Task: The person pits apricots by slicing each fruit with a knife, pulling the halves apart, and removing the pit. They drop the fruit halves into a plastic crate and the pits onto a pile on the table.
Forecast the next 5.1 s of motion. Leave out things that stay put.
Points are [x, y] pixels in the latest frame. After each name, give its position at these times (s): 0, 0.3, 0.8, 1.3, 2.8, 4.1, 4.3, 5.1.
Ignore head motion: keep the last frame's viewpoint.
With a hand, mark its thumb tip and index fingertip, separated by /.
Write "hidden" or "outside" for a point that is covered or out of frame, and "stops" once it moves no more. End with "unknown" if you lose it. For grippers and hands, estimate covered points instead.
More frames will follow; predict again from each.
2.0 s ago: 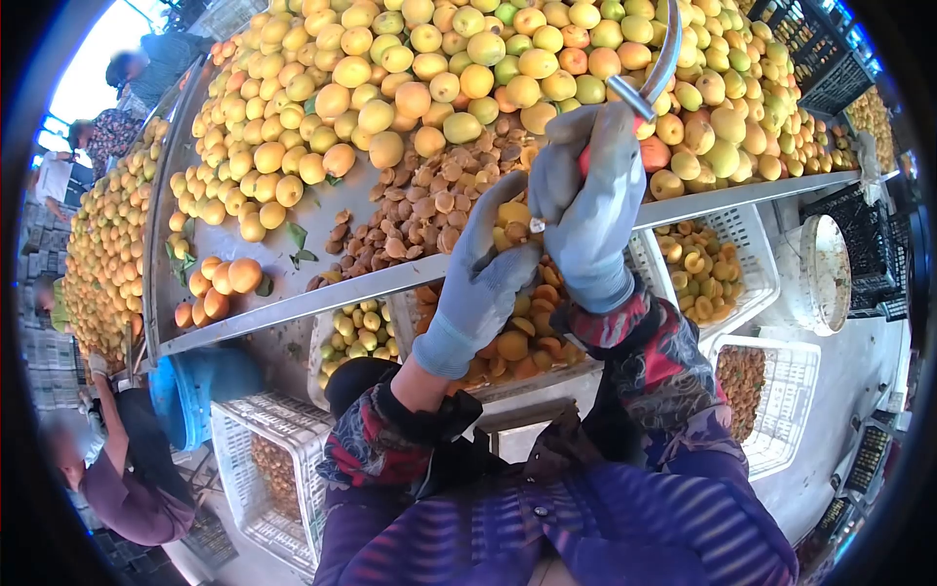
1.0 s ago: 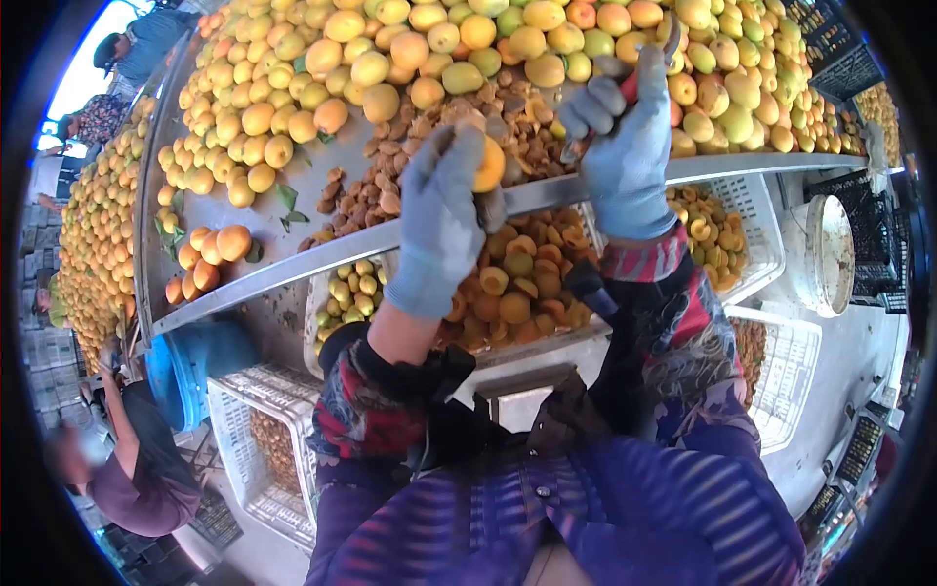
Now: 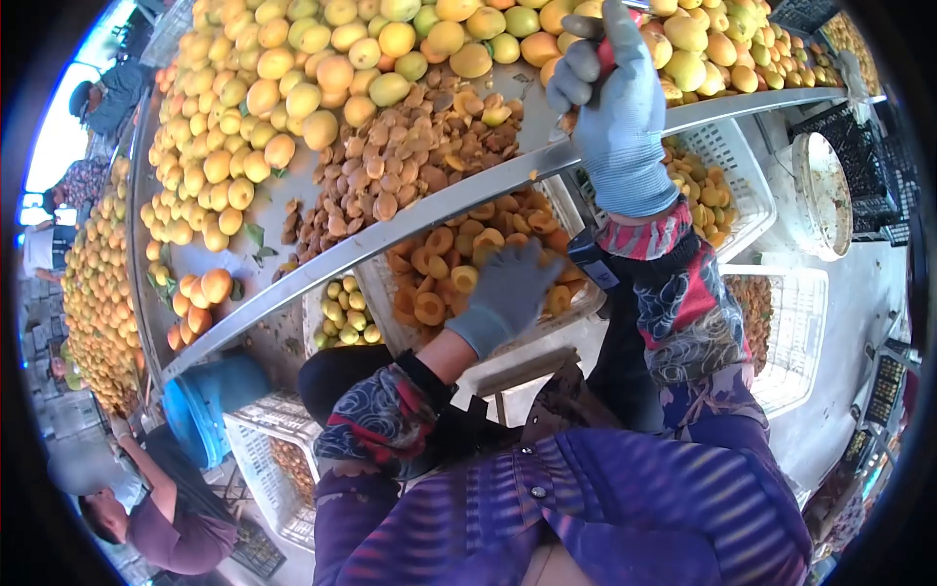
curved knife with red handle: [608, 47] [582, 30] [508, 61] [526, 64] [386, 171] [379, 174] [378, 182] [371, 183]
yellow-orange apricot: hidden hidden hidden hidden [327, 147] [308, 154] [306, 159] [298, 169]
left hand: [531, 292]/[542, 270] [540, 305]/[555, 288] [537, 287]/[543, 264] [525, 229]/[531, 189] [320, 169]/[320, 116] [289, 171]/[312, 128] [295, 178]/[317, 129] [307, 186]/[282, 128]
right hand: [636, 18]/[591, 39] [556, 39]/[532, 67] [515, 88]/[531, 83] [562, 84]/[563, 58] [403, 180]/[411, 203] [395, 186]/[405, 204] [394, 194]/[409, 207] [386, 196]/[403, 218]

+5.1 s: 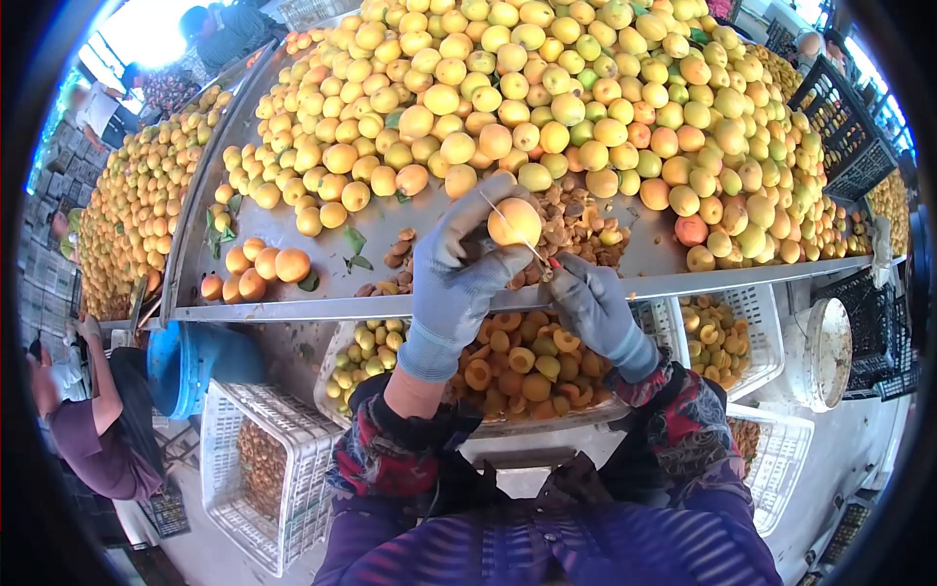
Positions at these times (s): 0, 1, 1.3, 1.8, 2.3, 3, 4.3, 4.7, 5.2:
curved knife with red handle: [546, 261] [548, 253] [542, 252] [540, 264] [586, 222] [617, 224] [693, 212] [642, 221] [667, 182]
yellow-orange apricot: [514, 224] [519, 217] [510, 218] [503, 220] [555, 248] [558, 305] [570, 294] [560, 286] [569, 281]
left hand: [521, 243]/[509, 184] [516, 236]/[497, 185] [511, 234]/[495, 187] [503, 241]/[480, 186] [554, 260]/[557, 229] [555, 299]/[564, 291] [584, 319]/[586, 272] [573, 314]/[577, 265] [581, 302]/[581, 257]
right hand: [564, 277]/[553, 296] [555, 273]/[552, 284] [553, 273]/[551, 286] [558, 285]/[539, 274] [567, 255]/[560, 241] [604, 246]/[574, 251] [660, 220]/[626, 227] [611, 225]/[585, 224] [664, 191]/[617, 206]

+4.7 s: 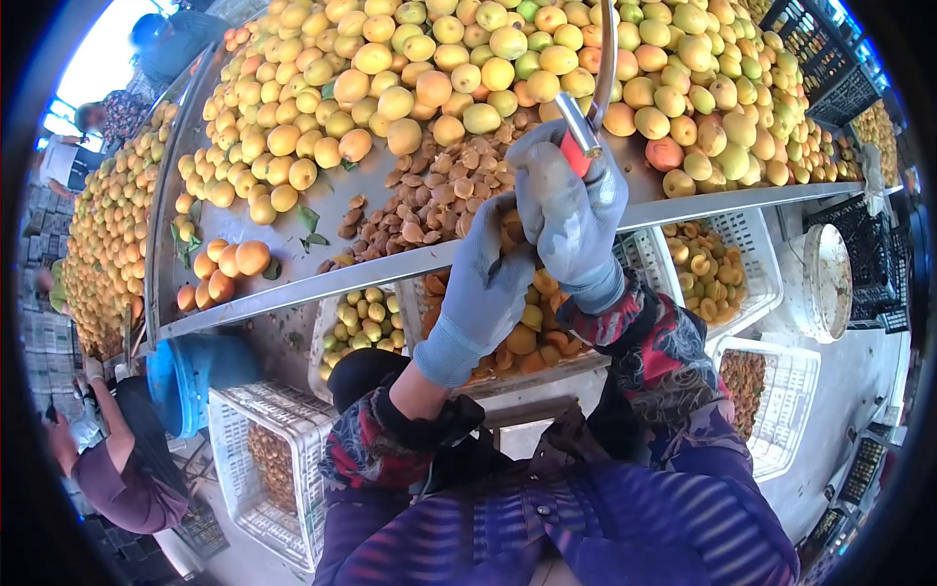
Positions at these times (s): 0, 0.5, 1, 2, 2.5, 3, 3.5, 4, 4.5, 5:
curved knife with red handle: [584, 136] [613, 91] [611, 114] [664, 123] [619, 118] [592, 124] [613, 119] [646, 121] [652, 112] [629, 102]
yellow-orange apricot: [511, 229] [520, 221] [524, 215] [522, 221] [528, 219] [529, 209] [525, 227] [475, 223] hidden hidden
yellow-green apricot: [482, 117] [482, 117] [482, 117] [482, 117] [482, 117] [482, 117] [482, 117] [482, 117] [480, 117] [457, 100]
left hand: [530, 258]/[527, 202] [536, 244]/[531, 193] [537, 234]/[536, 197] [547, 246]/[543, 199] [545, 251]/[532, 200] [548, 241]/[519, 188] [522, 218]/[511, 209] [462, 189]/[497, 198] [480, 130]/[483, 102] [474, 98]/[469, 77]
right hand: [542, 146]/[517, 151] [611, 102]/[557, 127] [622, 111]/[570, 126] [646, 116]/[569, 124] [623, 119]/[576, 130] [606, 102]/[561, 127] [634, 108]/[571, 118] [660, 103]/[609, 114] [647, 105]/[609, 120] [636, 106]/[592, 118]

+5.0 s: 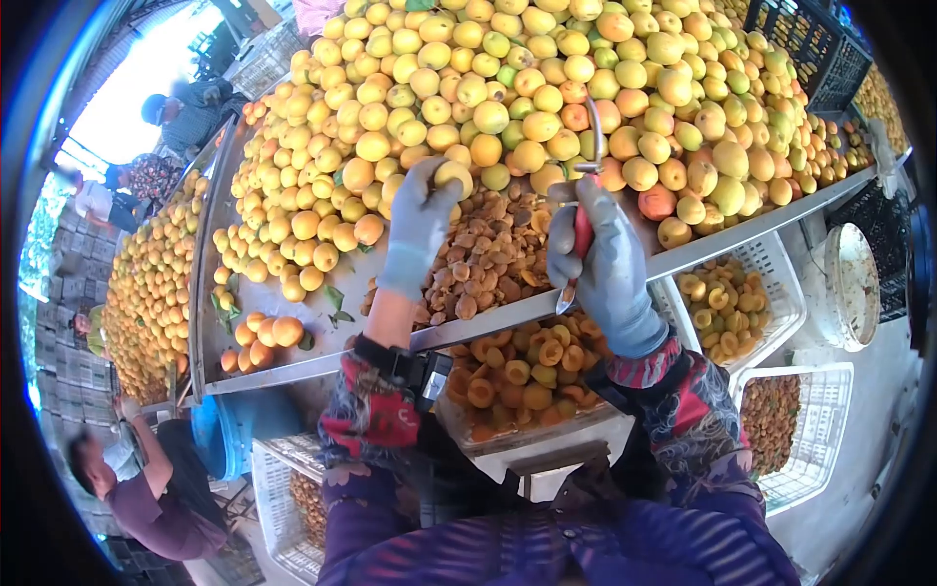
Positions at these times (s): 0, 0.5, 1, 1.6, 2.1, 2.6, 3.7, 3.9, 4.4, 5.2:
curved knife with red handle: [589, 179] [466, 279] [461, 288] [493, 251] [483, 245] [477, 242] [473, 263] [479, 263] [452, 280] [438, 267]
yellow-green apricot: [452, 180] [440, 246] [436, 252] [295, 366] hidden hidden hidden hidden hidden hidden
golden yellow apricot: hidden hidden hidden hidden hidden hidden [363, 249] [395, 257] [395, 281] [389, 277]
left hand: [458, 187]/[451, 165] [382, 253]/[422, 226] [385, 276]/[416, 226] [294, 383]/[276, 356] [281, 391]/[271, 376] [290, 308]/[272, 287] [314, 266]/[360, 212] [358, 272]/[391, 211] [383, 297]/[406, 230] [381, 276]/[398, 247]
right hand: [594, 183]/[555, 201] [469, 296]/[478, 316] [461, 305]/[469, 321] [505, 261]/[488, 280] [491, 258]/[484, 266] [480, 257]/[474, 272] [480, 282]/[467, 299] [491, 272]/[473, 291] [460, 294]/[455, 312] [432, 288]/[440, 286]

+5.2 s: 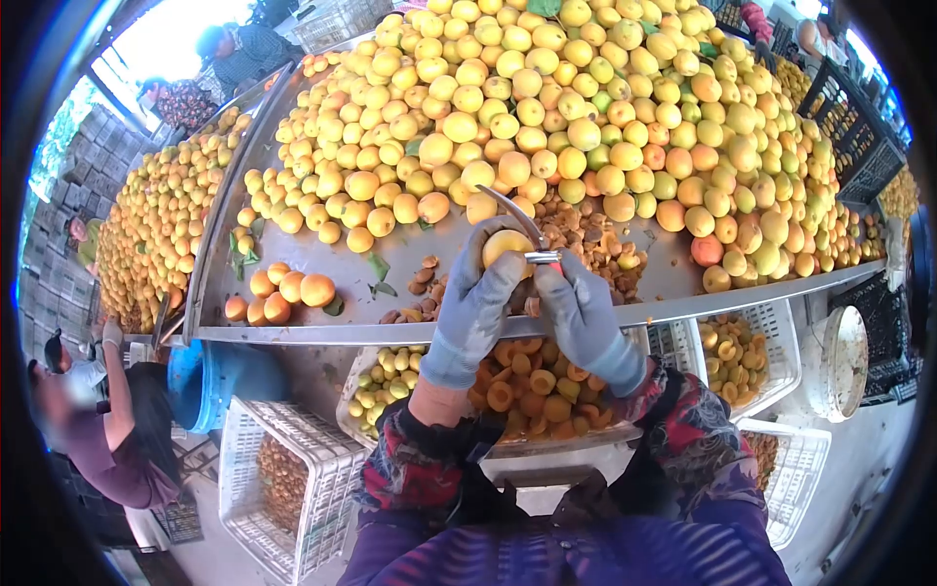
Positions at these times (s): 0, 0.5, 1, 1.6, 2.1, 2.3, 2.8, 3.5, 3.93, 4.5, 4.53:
curved knife with red handle: [545, 258] [540, 242] [546, 270] [541, 278] [543, 265] [540, 267] [542, 267] [545, 271] [544, 271] [573, 223] [576, 224]
golden yellow apricot: [507, 253] [513, 234] [498, 237] [501, 249] [501, 234] [503, 242] [500, 239] [509, 244] [503, 240] [545, 255] [549, 256]
left hand: [509, 250]/[514, 227] [516, 231]/[519, 214] [477, 236]/[510, 199] [488, 248]/[518, 216] [492, 237]/[508, 211] [523, 259]/[502, 207] [510, 246]/[494, 207] [526, 256]/[504, 209] [513, 249]/[494, 204] [546, 263]/[534, 215] [551, 265]/[538, 216]
right hand: [539, 275]/[537, 277] [529, 259]/[556, 250] [543, 285]/[555, 285] [528, 296]/[543, 291] [534, 281]/[543, 280] [535, 287]/[546, 289] [533, 290]/[547, 287] [532, 291]/[549, 286] [530, 291]/[549, 283] [563, 259]/[556, 225] [558, 265]/[554, 223]

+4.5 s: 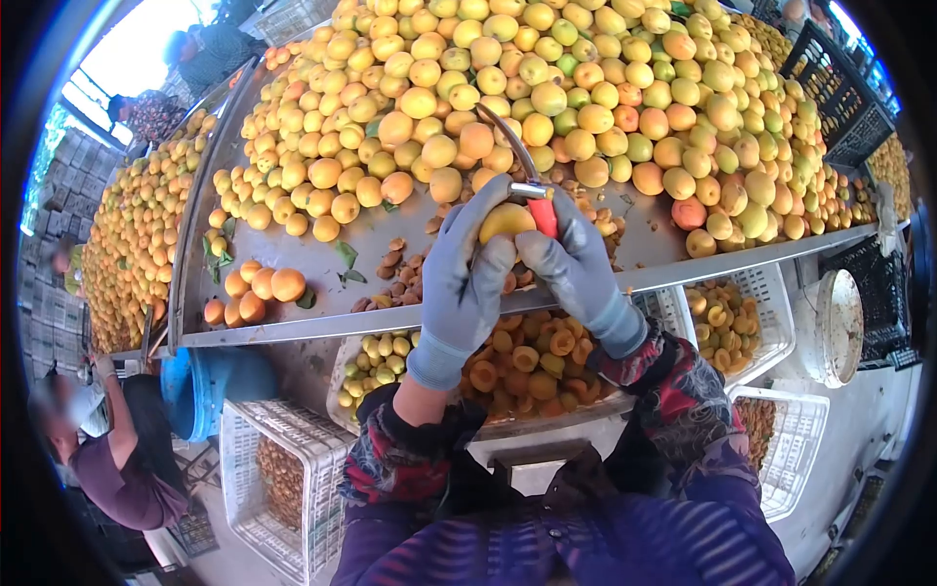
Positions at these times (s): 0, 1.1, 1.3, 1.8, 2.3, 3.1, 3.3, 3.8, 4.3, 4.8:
curved knife with red handle: [534, 192] [556, 210] [575, 208] [581, 224] [692, 171] [672, 158] [668, 159] [637, 187] [652, 181] [563, 178]
golden yellow apricot: [507, 229] [500, 259] [486, 252] [494, 245] [552, 272] [550, 265] [557, 265] [559, 265] [552, 255] [512, 261]
golden yellow apricot half: hidden [535, 250] [554, 259] [556, 308] hidden hidden hidden hidden hidden hidden
left hand: [507, 239]/[492, 186] [464, 221]/[523, 229] [448, 218]/[511, 212] [493, 251]/[507, 205] [571, 297]/[571, 246] [567, 287]/[561, 239] [570, 288]/[566, 239] [570, 284]/[575, 229] [568, 268]/[560, 227] [494, 230]/[508, 228]
right hand: [516, 238]/[511, 193] [534, 236]/[525, 239] [564, 230]/[537, 246] [577, 252]/[555, 254] [668, 167]/[605, 165] [653, 153]/[604, 169] [663, 152]/[616, 172] [639, 170]/[600, 188] [645, 162]/[609, 181] [541, 201]/[538, 216]

